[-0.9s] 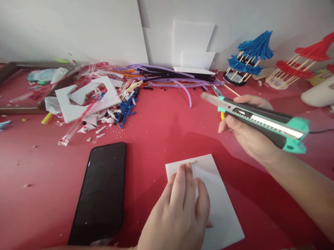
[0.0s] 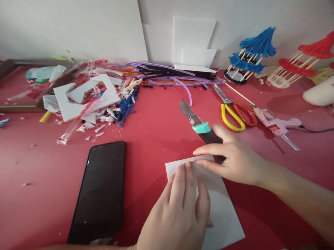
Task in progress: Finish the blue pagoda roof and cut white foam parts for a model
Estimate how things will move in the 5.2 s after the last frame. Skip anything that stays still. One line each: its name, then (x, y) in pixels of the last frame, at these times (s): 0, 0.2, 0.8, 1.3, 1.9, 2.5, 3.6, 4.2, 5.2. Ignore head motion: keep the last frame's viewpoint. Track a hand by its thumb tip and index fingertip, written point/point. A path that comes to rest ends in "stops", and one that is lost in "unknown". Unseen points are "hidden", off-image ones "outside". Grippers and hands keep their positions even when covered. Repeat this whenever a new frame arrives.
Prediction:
black and teal utility knife: (206, 135) (204, 136) (200, 139) (201, 136) (201, 134) (213, 119) (205, 129) (252, 117) (244, 140)
right hand: (202, 157)/(195, 155) (200, 158)/(195, 160) (199, 158)/(196, 163) (198, 159)/(187, 152) (200, 155)/(192, 157) (207, 139)/(197, 128) (203, 152)/(191, 146) (238, 130)/(218, 125) (202, 159)/(200, 153)

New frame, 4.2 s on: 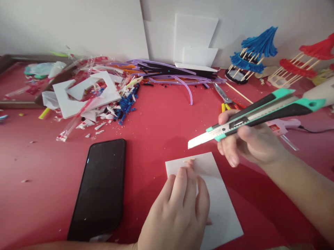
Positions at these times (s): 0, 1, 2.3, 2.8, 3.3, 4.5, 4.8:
black and teal utility knife: (253, 116) (243, 139) (244, 145) (244, 145) (245, 146) (249, 147) (251, 147)
right hand: (239, 129)/(219, 123) (202, 158)/(200, 152) (204, 162)/(200, 157) (204, 163)/(199, 157) (205, 162)/(200, 157) (206, 160)/(205, 157) (207, 161)/(206, 157)

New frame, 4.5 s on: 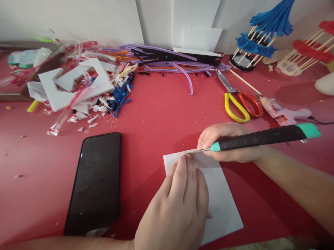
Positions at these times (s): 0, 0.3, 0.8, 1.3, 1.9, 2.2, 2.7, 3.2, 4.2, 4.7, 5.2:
black and teal utility knife: (254, 140) (256, 139) (259, 138) (263, 136) (264, 135) (271, 111) (237, 192) (216, 160) (209, 113) stops
white square foam sheet: (202, 192) (202, 192) (203, 192) (203, 192) (202, 192) (203, 193) (203, 193) (203, 193) (208, 187) stops
short wooden stick piece: (187, 154) (188, 154) (188, 154) (189, 154) (189, 153) (189, 154) (188, 153) (188, 153) (177, 122) (190, 158) (188, 157)
left hand: (211, 203)/(200, 171) (210, 204)/(199, 171) (212, 203)/(200, 171) (212, 201)/(200, 170) (212, 204)/(201, 171) (210, 202)/(199, 170) (206, 202)/(201, 172) (211, 231)/(198, 174) (216, 227)/(208, 173) (206, 197)/(203, 171) (201, 199)/(202, 177)
right hand: (206, 154)/(205, 151) (207, 155)/(206, 151) (209, 154)/(208, 151) (210, 152)/(211, 150) (212, 150)/(213, 150) (232, 125)/(234, 123) (213, 158)/(208, 163) (202, 140)/(194, 138) (182, 124)/(177, 127) (198, 158)/(192, 161) (199, 158)/(190, 160)

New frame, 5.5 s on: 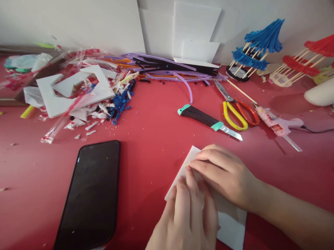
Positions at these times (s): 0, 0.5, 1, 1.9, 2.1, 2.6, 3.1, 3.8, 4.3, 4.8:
black and teal utility knife: (208, 121) (208, 121) (208, 121) (208, 121) (208, 121) (209, 121) (282, 88) (266, 139) (255, 145) (250, 146)
left hand: (200, 208)/(204, 186) (198, 208)/(202, 184) (209, 214)/(204, 185) (201, 209)/(203, 185) (200, 208)/(203, 184) (207, 208)/(202, 181) (211, 212)/(202, 182) (206, 210)/(202, 184) (208, 212)/(203, 184) (205, 210)/(203, 184)
right hand: (201, 168)/(191, 169) (201, 169)/(192, 171) (204, 162)/(198, 164) (203, 161)/(195, 169) (203, 162)/(195, 170) (217, 128)/(213, 125) (227, 115)/(222, 110) (212, 140)/(207, 135) (208, 163)/(206, 160) (205, 166)/(200, 163)

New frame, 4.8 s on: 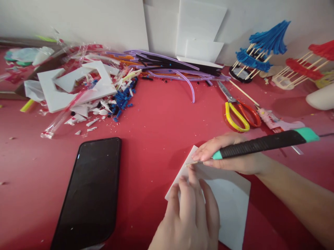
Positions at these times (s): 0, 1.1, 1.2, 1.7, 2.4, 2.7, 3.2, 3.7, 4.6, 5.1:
black and teal utility knife: (254, 147) (257, 150) (257, 150) (259, 149) (262, 146) (263, 145) (266, 143) (267, 143) (223, 198) (234, 191)
white square foam sheet: (210, 196) (211, 196) (211, 196) (211, 196) (212, 196) (212, 196) (212, 196) (211, 197) (211, 199) (210, 187)
short wooden stick piece: (192, 164) (192, 164) (192, 165) (192, 164) (192, 164) (192, 164) (192, 163) (192, 163) (193, 165) (201, 159)
left hand: (205, 210)/(204, 184) (202, 207)/(204, 184) (201, 207)/(204, 183) (201, 208)/(205, 185) (199, 207)/(203, 184) (200, 207)/(204, 183) (201, 207)/(204, 183) (203, 209)/(203, 184) (198, 216)/(202, 182) (192, 212)/(201, 183)
right hand: (207, 166)/(202, 162) (208, 167)/(202, 166) (208, 167)/(203, 165) (209, 166)/(204, 164) (212, 164)/(208, 162) (214, 164)/(209, 162) (216, 162)/(213, 160) (218, 161)/(214, 159) (203, 168)/(199, 168) (211, 161)/(207, 163)

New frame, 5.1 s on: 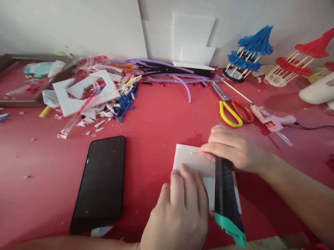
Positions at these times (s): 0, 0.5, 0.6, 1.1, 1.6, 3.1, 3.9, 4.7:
black and teal utility knife: (224, 177) (219, 187) (219, 188) (215, 189) (216, 189) (253, 142) (251, 146) (218, 189)
short wooden stick piece: (196, 152) (192, 161) (191, 163) stops
left hand: (189, 199)/(197, 174) (188, 209)/(201, 184) (190, 210)/(202, 185) (190, 210)/(200, 183) (191, 209)/(199, 182) (209, 214)/(201, 181) (208, 215)/(201, 181) (197, 212)/(201, 181)
right hand: (205, 153)/(201, 155) (201, 160)/(203, 167) (200, 162)/(203, 168) (200, 166)/(206, 171) (200, 166)/(207, 171) (202, 160)/(202, 157) (199, 165)/(199, 162) (200, 165)/(197, 170)

